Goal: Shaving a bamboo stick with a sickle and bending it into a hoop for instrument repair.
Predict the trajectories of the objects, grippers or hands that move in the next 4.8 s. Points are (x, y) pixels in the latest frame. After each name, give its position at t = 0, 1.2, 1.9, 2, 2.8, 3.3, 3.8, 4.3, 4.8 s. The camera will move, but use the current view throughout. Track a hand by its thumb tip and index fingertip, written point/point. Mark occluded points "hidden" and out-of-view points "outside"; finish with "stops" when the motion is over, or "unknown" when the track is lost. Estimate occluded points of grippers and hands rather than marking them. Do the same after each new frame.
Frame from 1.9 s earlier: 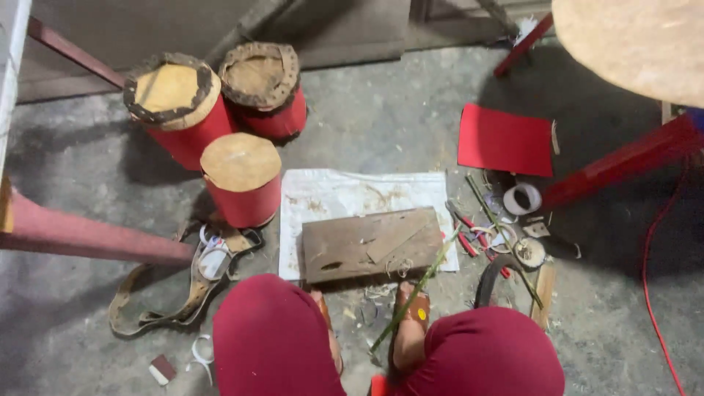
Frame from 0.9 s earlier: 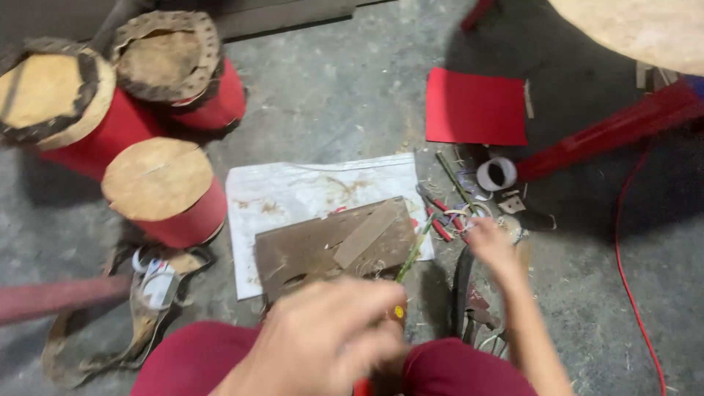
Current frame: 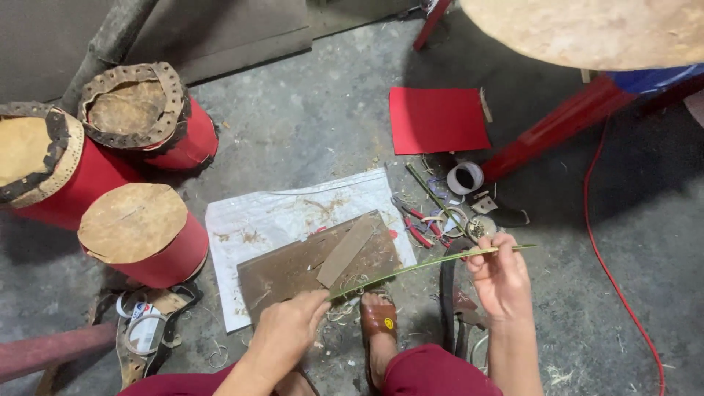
green split bamboo strip: (401, 272) (368, 334) (369, 348) (368, 348) (365, 360) (361, 357) (363, 356) (323, 279) (262, 297)
left hand: (328, 307)/(328, 297) (309, 276)/(325, 277) (332, 290)/(338, 301) (331, 291)/(335, 306) (325, 309)/(334, 314) (324, 301)/(332, 307) (337, 286)/(336, 307) (239, 216)/(241, 209) (291, 283)/(304, 273)
right hand: (505, 245)/(494, 245) (435, 308)/(405, 280) (400, 292)/(385, 298) (399, 294)/(386, 304) (401, 312)/(385, 307) (391, 313)/(386, 313) (402, 300)/(391, 309) (500, 372)/(452, 355) (437, 319)/(450, 304)

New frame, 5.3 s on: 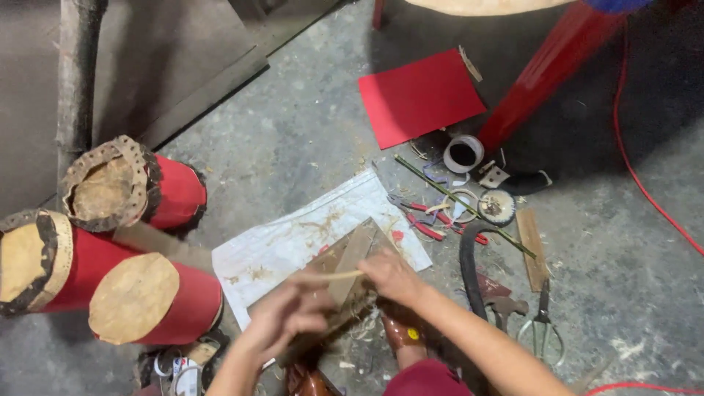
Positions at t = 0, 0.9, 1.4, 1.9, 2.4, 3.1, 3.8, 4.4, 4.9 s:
green split bamboo strip: (313, 279) (323, 248) (317, 256) (313, 260) (320, 259) (313, 262) (300, 256) (311, 271) (315, 273)
curved dark sickle: (473, 295) (478, 296) (435, 261) (372, 264) (380, 255) (384, 246) (419, 244) (387, 253) (370, 254)
left hand: (309, 293)/(322, 280) (324, 245)/(333, 259) (323, 259)/(331, 271) (324, 261)/(332, 270) (323, 262)/(333, 271) (315, 260)/(326, 266) (298, 257)/(311, 269) (310, 271)/(321, 278) (312, 276)/(322, 280)
right hand: (364, 263)/(363, 277) (475, 339)/(490, 310) (452, 313)/(450, 290) (405, 303)/(396, 285) (400, 299)/(392, 285) (398, 281)/(399, 291) (427, 304)/(425, 272) (403, 303)/(403, 280) (397, 303)/(395, 285)

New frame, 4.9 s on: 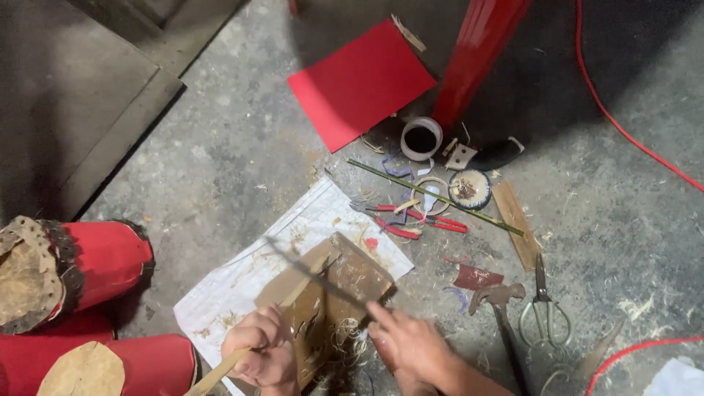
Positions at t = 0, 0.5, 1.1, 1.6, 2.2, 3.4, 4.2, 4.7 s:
green split bamboo strip: (251, 348) (180, 335) (230, 277) (259, 265) (262, 298) (268, 314) (267, 321) (264, 326)
curved dark sickle: (330, 286) (367, 270) (413, 257) (434, 257) (432, 262) (340, 294) (319, 294) (357, 271)
small flat wooden slat: (303, 280) (303, 280) (294, 247) (285, 233) (318, 270) (332, 264) stops
left hand: (242, 358)/(265, 349) (120, 353)/(154, 364) (262, 254)/(268, 248) (288, 247)/(285, 248) (325, 289)/(308, 279) (259, 339)/(292, 316) (237, 360)/(277, 335) (233, 360)/(273, 333)
right hand: (378, 327)/(371, 307) (394, 317)/(388, 289) (430, 305)/(432, 278) (446, 309)/(452, 286) (440, 315)/(445, 288) (387, 340)/(379, 316) (391, 353)/(372, 322) (386, 323)/(380, 296)

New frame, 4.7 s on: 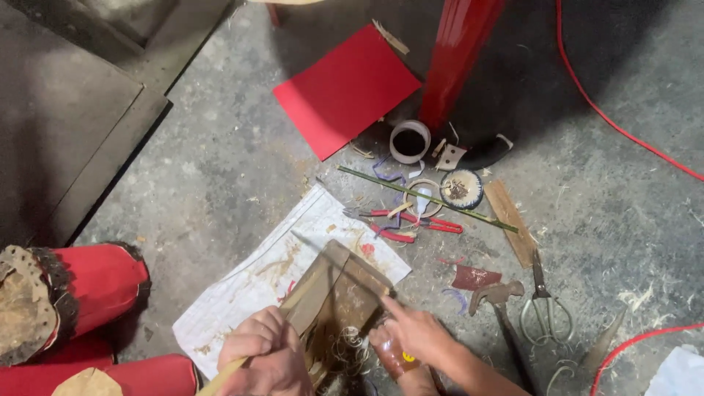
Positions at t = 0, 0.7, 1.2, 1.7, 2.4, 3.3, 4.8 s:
green split bamboo strip: (255, 348) (257, 343) (238, 368) (226, 372) (228, 364) (240, 365) hidden
curved dark sickle: (354, 275) (350, 267) (348, 268) (377, 263) (347, 274) (363, 259) (321, 310)
left hand: (222, 389)/(266, 352) (252, 356)/(261, 350) (166, 386)/outside outside outside (245, 375)/outside unknown
right hand: (386, 326)/(379, 298) (384, 316)/(375, 291) (384, 309)/(376, 281) (408, 309)/(401, 283) (401, 331)/(391, 300) (414, 327)/(407, 294) (387, 360)/(368, 329)

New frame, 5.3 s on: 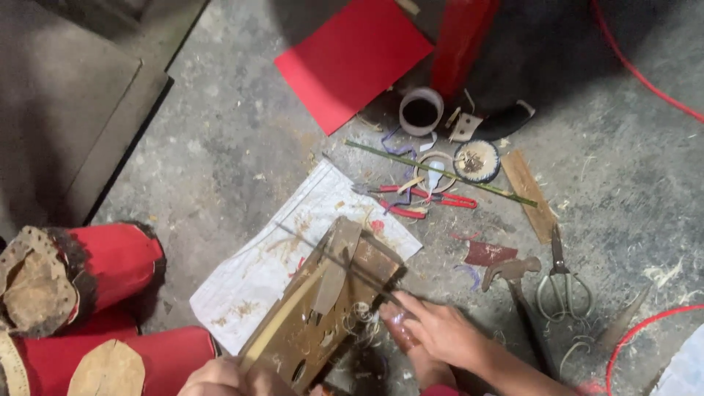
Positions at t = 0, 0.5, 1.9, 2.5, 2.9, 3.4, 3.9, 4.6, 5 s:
green split bamboo strip: (253, 352) (254, 359) (279, 338) (265, 326) (275, 331) (274, 320) (271, 309) (268, 319) (265, 326)
curved dark sickle: (354, 271) (354, 270) (358, 260) (386, 234) (346, 274) (366, 257) (359, 252) (355, 249) (347, 262)
left hand: (247, 377)/(237, 395) (267, 389)/outside (254, 381)/(288, 347) (228, 379)/(278, 342) (265, 352)/(303, 319) (250, 356)/(293, 320) (254, 344)/(292, 315) (251, 353)/(290, 318) (252, 350)/(292, 317)
right hand: (409, 323)/(388, 295) (408, 309)/(390, 286) (406, 311)/(384, 280) (416, 290)/(411, 259) (401, 317)/(386, 291) (398, 305)/(388, 275) (395, 302)/(385, 272) (395, 306)/(382, 270) (391, 304)/(378, 274)

